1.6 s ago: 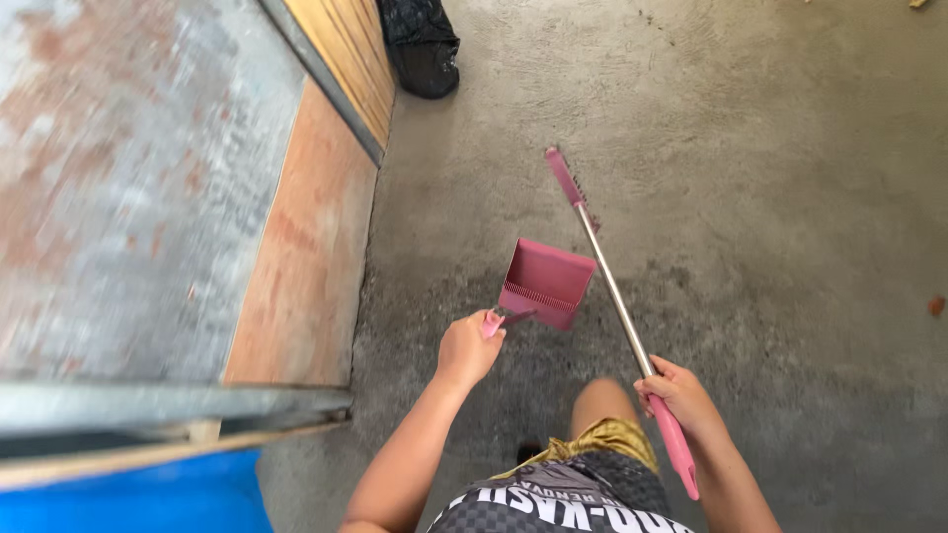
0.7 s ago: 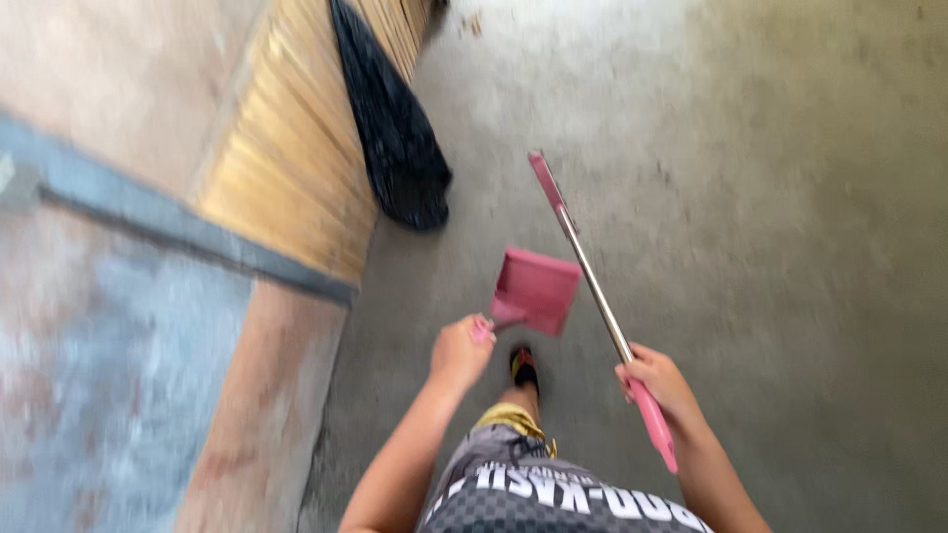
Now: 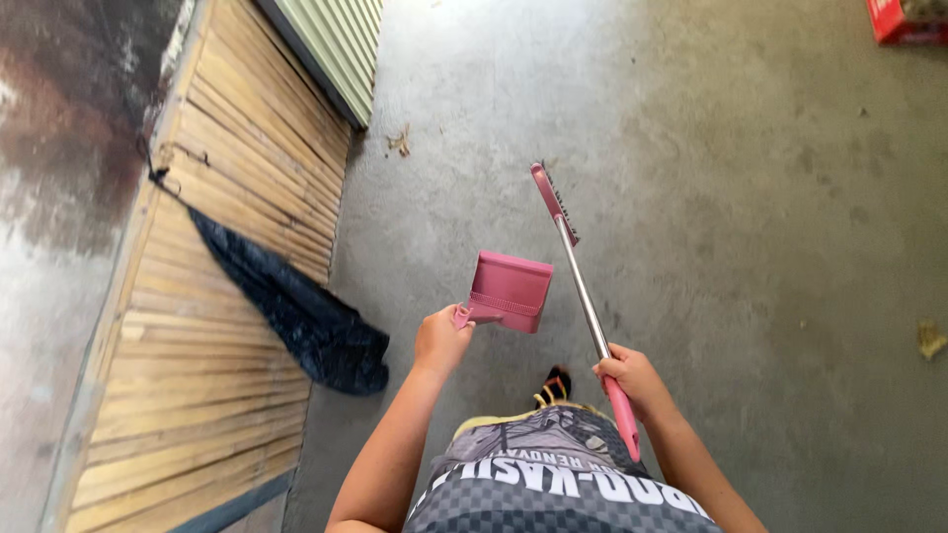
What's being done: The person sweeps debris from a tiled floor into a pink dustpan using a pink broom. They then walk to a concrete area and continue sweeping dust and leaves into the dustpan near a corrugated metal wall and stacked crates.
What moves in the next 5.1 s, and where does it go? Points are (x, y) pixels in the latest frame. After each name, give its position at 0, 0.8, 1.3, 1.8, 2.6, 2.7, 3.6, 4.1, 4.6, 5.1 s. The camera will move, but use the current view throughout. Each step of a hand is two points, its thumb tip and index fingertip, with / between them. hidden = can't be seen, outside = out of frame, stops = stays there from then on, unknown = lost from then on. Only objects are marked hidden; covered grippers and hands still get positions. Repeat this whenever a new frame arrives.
pink long-handled dustpan: (510, 292) outside outside outside outside outside outside outside outside outside
pink broom with metal handle: (581, 287) outside outside outside outside outside outside outside outside outside
left hand: (472, 321)/(464, 311) (472, 7)/(467, 5) outside outside outside outside outside outside outside outside
right hand: (597, 365)/(598, 368) (567, 24)/(568, 28) outside outside outside outside outside outside outside outside

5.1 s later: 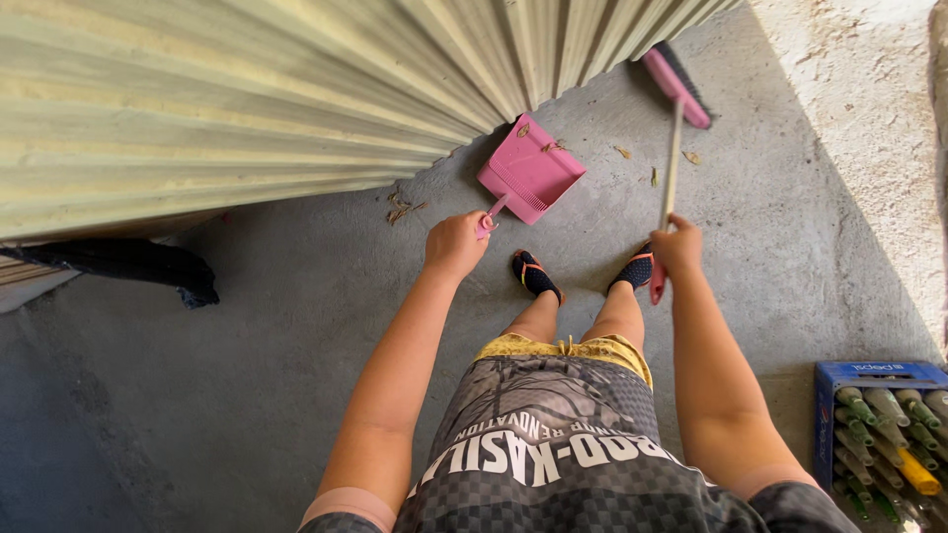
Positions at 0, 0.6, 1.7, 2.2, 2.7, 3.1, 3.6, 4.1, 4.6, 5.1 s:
pink long-handled dustpan: (530, 170) (517, 180) (507, 241) (474, 250) (400, 263) (383, 270) (373, 293) (363, 317) (311, 319) (235, 290)
pink broom with metal handle: (673, 166) (664, 228) (613, 229) (631, 219) (498, 244) (516, 256) (477, 309) (471, 306) (470, 278) (368, 300)
left hand: (488, 233)/(487, 224) (477, 253)/(477, 245) (477, 297)/(478, 292) (444, 310)/(444, 305) (385, 331)/(384, 320) (370, 333)/(373, 323) (370, 339)/(371, 331) (359, 358)/(360, 352) (294, 372)/(295, 365) (227, 343)/(228, 337)
right hand: (651, 235)/(668, 215) (657, 321)/(670, 297) (615, 301)/(622, 276) (625, 287)/(637, 264) (506, 319)/(516, 290) (527, 338)/(537, 311) (508, 388)/(514, 361) (485, 365)/(491, 341) (470, 341)/(483, 318) (371, 366)/(385, 343)

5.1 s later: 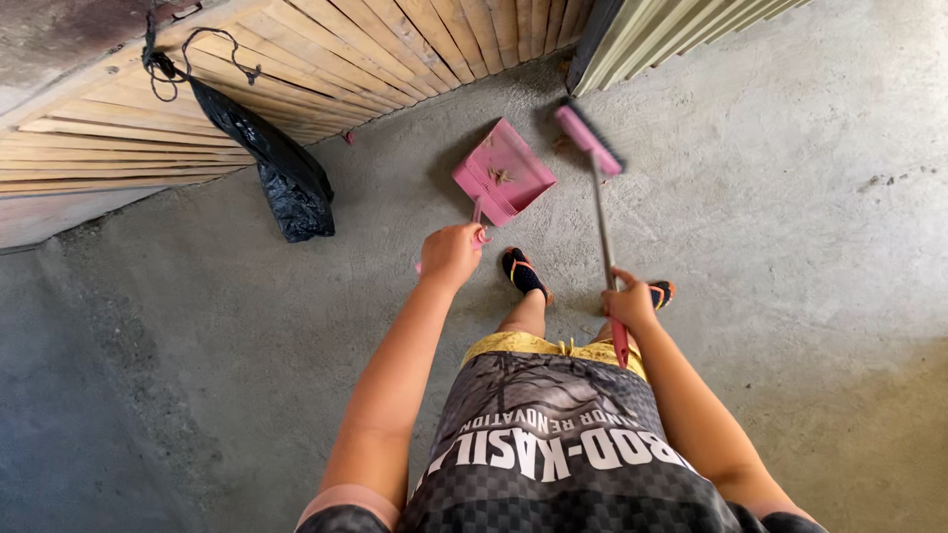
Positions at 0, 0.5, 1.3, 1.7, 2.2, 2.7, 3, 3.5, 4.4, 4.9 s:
pink long-handled dustpan: (502, 173) (487, 171) (467, 178) (455, 159) (424, 136) (400, 121) (402, 112) (404, 111) (390, 130) (375, 139)
pink broom with metal handle: (601, 216) (581, 191) (560, 228) (605, 212) (500, 197) (485, 102) (470, 85) (526, 52) (512, 167) (487, 208)
left hand: (479, 242)/(480, 235) (453, 234)/(454, 227) (442, 220)/(444, 216) (424, 205)/(426, 203) (392, 187)/(400, 182) (378, 183)/(387, 177) (386, 181)/(392, 177) (385, 178)/(391, 172) (356, 180)/(362, 176) (340, 187)/(342, 186)
right hand: (605, 293)/(612, 269) (589, 275)/(596, 248) (602, 286)/(598, 261) (601, 280)/(613, 259) (499, 281)/(512, 258) (494, 129)/(494, 136) (485, 119)/(483, 124) (516, 67)/(512, 74) (492, 232)/(515, 214) (493, 287)/(509, 260)

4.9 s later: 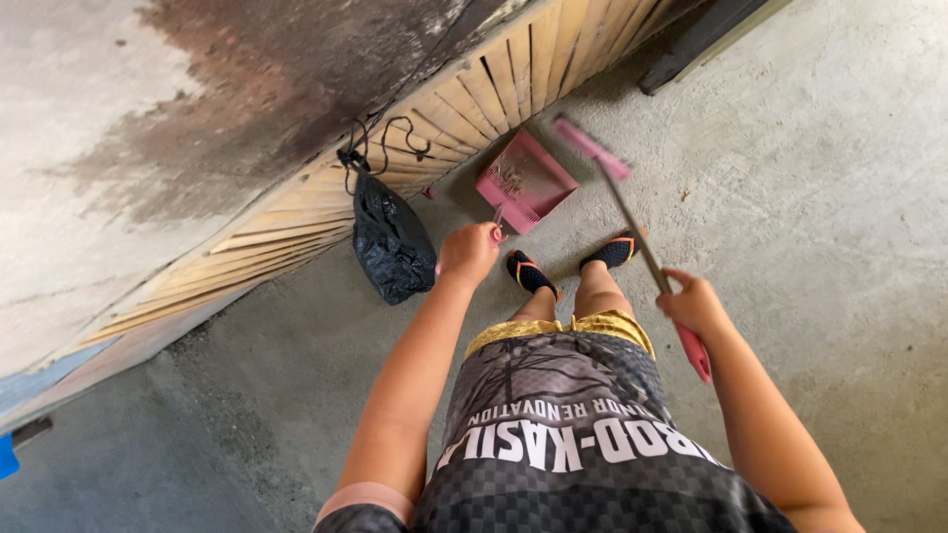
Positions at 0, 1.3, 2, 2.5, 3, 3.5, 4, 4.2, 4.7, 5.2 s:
pink long-handled dustpan: (524, 184) (499, 232) (469, 307) (446, 324) (442, 331) (429, 347) (421, 355) (416, 362) (417, 371) (456, 351)
pink broom with metal handle: (631, 225) (641, 200) (490, 257) (499, 288) (398, 297) (436, 270) (467, 308) (440, 282) (528, 324) (552, 339)
black plastic trash bag: (391, 240) (391, 240) (391, 240) (391, 240) (321, 242) (365, 221) (403, 221) (391, 213) (403, 205) (403, 205)
left hand: (497, 237)/(497, 237) (492, 292)/(491, 291) (461, 365)/(457, 356) (447, 380)/(443, 373) (445, 384)/(440, 379) (439, 402)/(434, 398) (423, 402)/(423, 402) (423, 414)/(420, 412) (424, 416)/(423, 411) (468, 389)/(466, 383)
right hand: (663, 303)/(665, 272) (662, 268)/(664, 240) (551, 292)/(529, 268) (566, 318)/(543, 294) (475, 319)/(448, 297) (485, 297)/(474, 282) (524, 334)/(505, 313) (494, 313)/(480, 288) (595, 364)/(579, 337) (601, 393)/(588, 362)

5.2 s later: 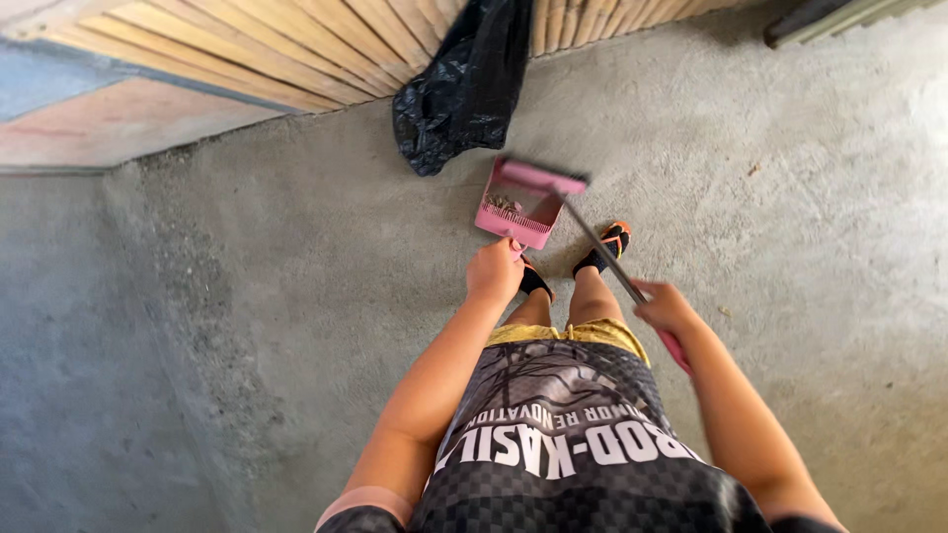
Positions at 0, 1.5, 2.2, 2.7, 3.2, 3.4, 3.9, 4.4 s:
pink long-handled dustpan: (518, 209) (599, 213) (765, 188) (743, 199) (706, 214) (690, 222) (651, 243) (615, 268)
pink broom with metal handle: (601, 247) (689, 251) (786, 248) (834, 215) (759, 270) (773, 211) (711, 288) (642, 324)
left hand: (518, 253)/(516, 249) (584, 277)/(581, 272) (728, 249)/(726, 246) (686, 263)/(685, 259) (659, 267)/(658, 265) (639, 274)/(642, 267) (603, 293)/(608, 287) (586, 301)/(585, 297)
right hand: (637, 312)/(630, 281) (766, 329)/(742, 290) (780, 331)/(784, 303) (814, 300)/(823, 278) (781, 360)/(781, 320) (766, 302)/(767, 280) (736, 383)/(736, 343) (674, 410)/(669, 371)

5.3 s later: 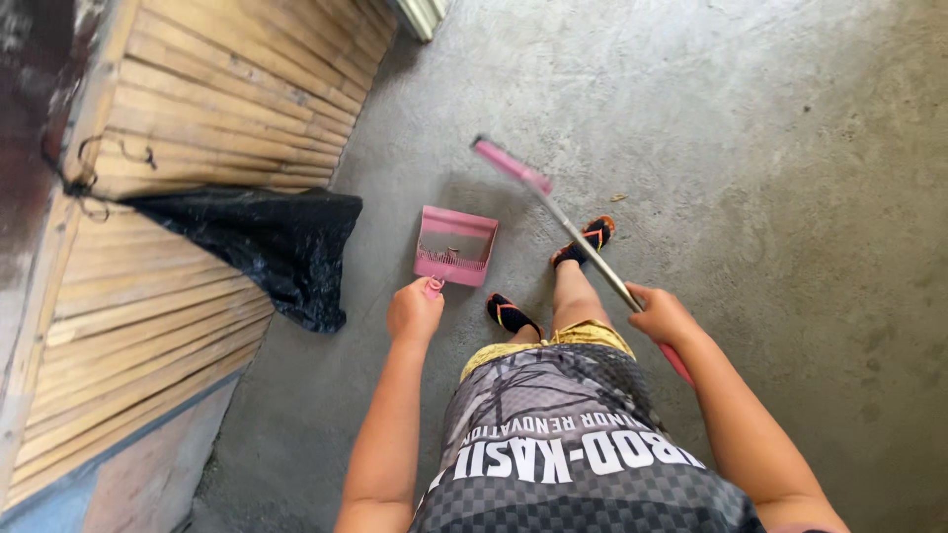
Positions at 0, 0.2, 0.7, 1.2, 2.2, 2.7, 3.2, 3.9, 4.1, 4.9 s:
pink long-handled dustpan: (455, 247) (497, 188) (596, 94) (609, 88) outside outside outside outside outside outside
pink broom with metal handle: (581, 241) (650, 156) (669, 105) (678, 84) outside outside outside outside outside outside
left hand: (437, 293)/(434, 283) (465, 248)/(462, 239) (569, 149)/(567, 145) (575, 144)/(573, 139) outside outside outside outside outside outside
right hand: (634, 320)/(626, 284) (672, 246)/(677, 209) (686, 174)/(689, 158) (706, 174)/(700, 145) (845, 39)/(849, 11) outside outside outside outside outside

